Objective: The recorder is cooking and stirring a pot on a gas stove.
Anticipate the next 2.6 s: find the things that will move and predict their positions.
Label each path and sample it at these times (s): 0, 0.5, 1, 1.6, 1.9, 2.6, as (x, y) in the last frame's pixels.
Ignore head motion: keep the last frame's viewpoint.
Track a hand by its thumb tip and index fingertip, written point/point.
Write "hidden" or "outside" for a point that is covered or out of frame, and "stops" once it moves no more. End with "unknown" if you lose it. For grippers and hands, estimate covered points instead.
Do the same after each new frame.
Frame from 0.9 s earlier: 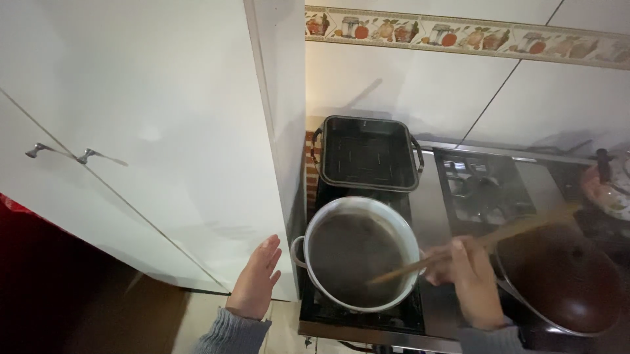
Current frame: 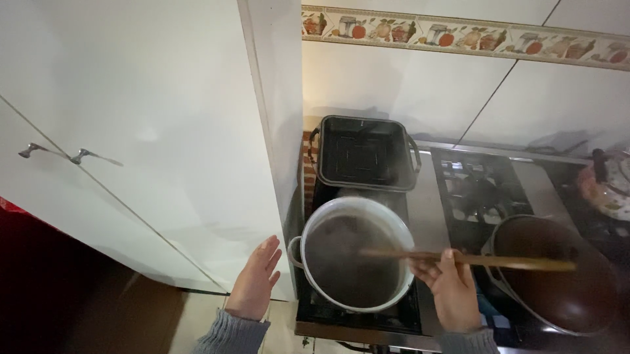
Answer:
long wooden spoon: (469, 260) (516, 251) (466, 267) (509, 253) (502, 248) (424, 208)
left hand: (261, 245)/(272, 240) (261, 245)/(273, 240) (263, 245)/(273, 240) (263, 244)/(274, 240) (259, 247)/(270, 241) (187, 273)/(207, 257)
right hand: (451, 250)/(433, 251) (483, 246)/(475, 253) (452, 255)/(440, 255) (477, 249)/(471, 255) (482, 239)/(474, 245) (444, 215)/(452, 210)

